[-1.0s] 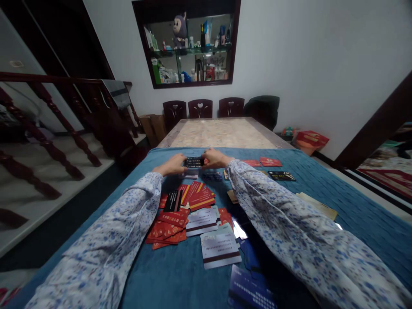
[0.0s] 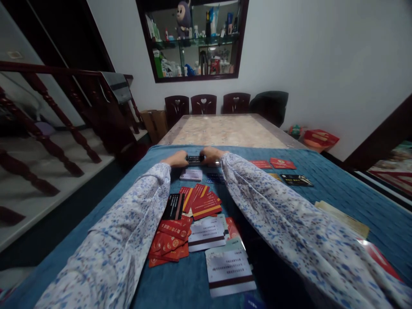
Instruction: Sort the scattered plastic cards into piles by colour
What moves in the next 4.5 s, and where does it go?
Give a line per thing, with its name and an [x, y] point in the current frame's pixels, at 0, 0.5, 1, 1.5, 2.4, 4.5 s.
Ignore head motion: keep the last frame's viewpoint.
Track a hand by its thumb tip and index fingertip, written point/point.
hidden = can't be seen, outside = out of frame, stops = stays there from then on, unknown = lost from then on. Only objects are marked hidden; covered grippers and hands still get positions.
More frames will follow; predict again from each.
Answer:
left hand: [186, 165]/[187, 164] [187, 164]/[188, 165] [187, 164]/[188, 165] [185, 165]/[187, 163] [184, 175]/[187, 171] [203, 216]/[200, 220]
right hand: [203, 164]/[200, 160] [203, 165]/[197, 158] [203, 164]/[197, 158] [203, 163]/[198, 155] [211, 170]/[207, 171] [224, 208]/[216, 208]

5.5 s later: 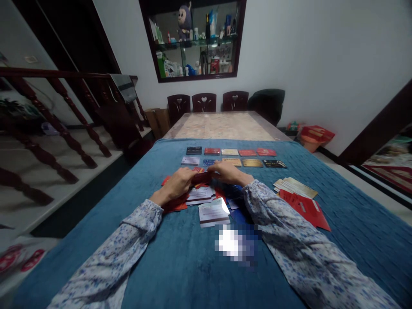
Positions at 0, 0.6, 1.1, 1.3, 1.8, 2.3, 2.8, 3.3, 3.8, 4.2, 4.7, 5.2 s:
red card: [202, 178] [201, 176] [201, 174] [200, 172] [199, 172] [199, 172] [199, 170] [200, 170] [202, 169] [206, 163] [210, 153] [211, 149]
left hand: [194, 180]/[199, 180] [189, 180]/[200, 171] [187, 177]/[196, 171] [185, 176]/[195, 170] [186, 175]/[194, 169] [187, 175]/[191, 168] [189, 178]/[192, 165] [191, 178]/[194, 166] [193, 176]/[197, 169] [197, 169]/[199, 163] [201, 159]/[203, 154] [203, 154]/[206, 150]
right hand: [214, 174]/[208, 176] [214, 175]/[206, 171] [209, 176]/[205, 167] [206, 177]/[204, 166] [207, 176]/[203, 165] [207, 177]/[205, 165] [209, 176]/[206, 165] [210, 176]/[206, 165] [210, 176]/[208, 167] [215, 169]/[214, 163] [218, 159]/[218, 155] [218, 153]/[218, 150]

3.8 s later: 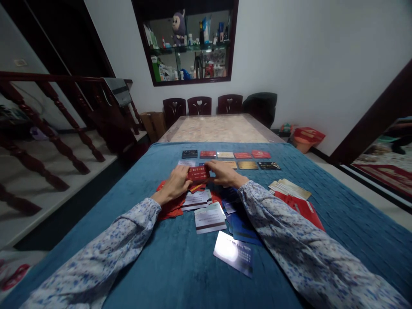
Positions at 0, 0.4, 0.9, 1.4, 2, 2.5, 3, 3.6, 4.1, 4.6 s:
red card: [198, 173] [202, 166] [206, 156] [207, 151] stops
left hand: [189, 181]/[193, 173] [193, 173]/[195, 167] [197, 163]/[199, 158] [199, 157]/[202, 154] [200, 158]/[202, 157] [200, 158]/[201, 157] [201, 160]/[201, 157] [201, 159]/[201, 155] [199, 159]/[202, 156] [207, 166]/[211, 161]
right hand: [206, 180]/[205, 170] [211, 172]/[210, 166] [214, 162]/[214, 158] [214, 156]/[214, 153] [214, 158]/[213, 153] [215, 159]/[213, 155] [215, 160]/[214, 157] [216, 160]/[211, 150] [215, 156]/[211, 151] [221, 162]/[218, 159]

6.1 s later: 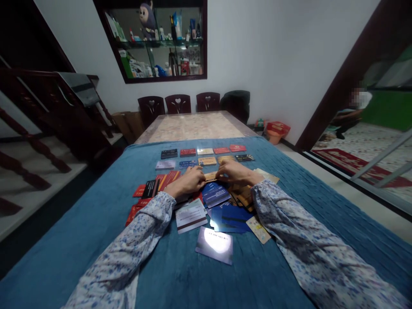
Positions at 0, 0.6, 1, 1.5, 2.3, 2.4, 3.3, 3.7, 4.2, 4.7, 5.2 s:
gold-orange card: [210, 176] [209, 174] [207, 167] [207, 168] [208, 169] [207, 169] [209, 169] [208, 162] [207, 158] stops
left hand: [204, 183]/[203, 188] [197, 175]/[202, 179] [195, 173]/[203, 170] [198, 175]/[202, 171] [200, 179]/[203, 171] [200, 180]/[203, 170] [201, 177]/[202, 173] [199, 170]/[201, 166] [198, 165]/[200, 162] [199, 167]/[199, 165] [198, 167]/[199, 166]
right hand: [218, 179]/[216, 180] [215, 170]/[214, 172] [216, 172]/[211, 168] [216, 178]/[210, 167] [217, 176]/[210, 166] [217, 176]/[210, 166] [220, 177]/[215, 169] [218, 168]/[217, 165] [214, 162]/[213, 159] stops

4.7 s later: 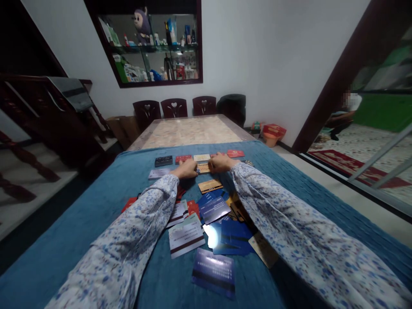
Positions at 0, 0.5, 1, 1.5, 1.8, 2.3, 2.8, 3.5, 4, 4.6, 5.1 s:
left hand: [195, 175]/[196, 173] [195, 175]/[196, 173] [194, 175]/[197, 173] [195, 175]/[196, 172] [200, 173]/[201, 169] [218, 183]/[220, 176] [240, 191]/[245, 186] [253, 184]/[256, 187] [252, 184]/[253, 187] [249, 185]/[247, 188] [247, 184]/[246, 188]
right hand: [212, 172]/[210, 168] [213, 171]/[211, 169] [214, 171]/[210, 168] [215, 168]/[212, 165] [226, 169]/[220, 164] [246, 174]/[238, 172] [268, 182]/[260, 178] [266, 186]/[263, 183] stops

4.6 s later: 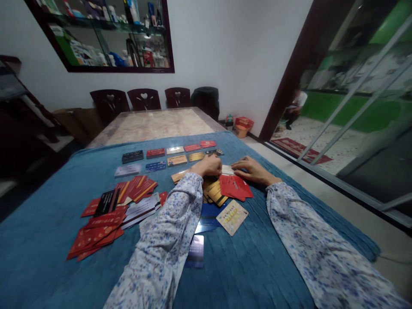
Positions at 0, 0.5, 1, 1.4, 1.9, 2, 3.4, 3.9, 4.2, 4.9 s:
black and gold card with pale back: [227, 169] [226, 169] [226, 167] [226, 163] [228, 162] [228, 163] [227, 152] [219, 147] [216, 149] [215, 153]
left hand: [219, 172]/[217, 176] [217, 172]/[217, 175] [215, 166]/[218, 169] [217, 160]/[220, 164] [217, 161]/[224, 159] [217, 161]/[224, 159] [214, 159]/[221, 148] [209, 153]/[212, 143] [208, 155]/[210, 146] [210, 160]/[209, 156]
right hand: [233, 172]/[229, 172] [234, 173]/[229, 170] [234, 166]/[229, 167] [235, 162]/[230, 162] [237, 162]/[232, 159] [237, 163]/[232, 159] [233, 158]/[229, 145] [226, 153]/[221, 141] [223, 154]/[216, 143] [222, 157]/[214, 152]

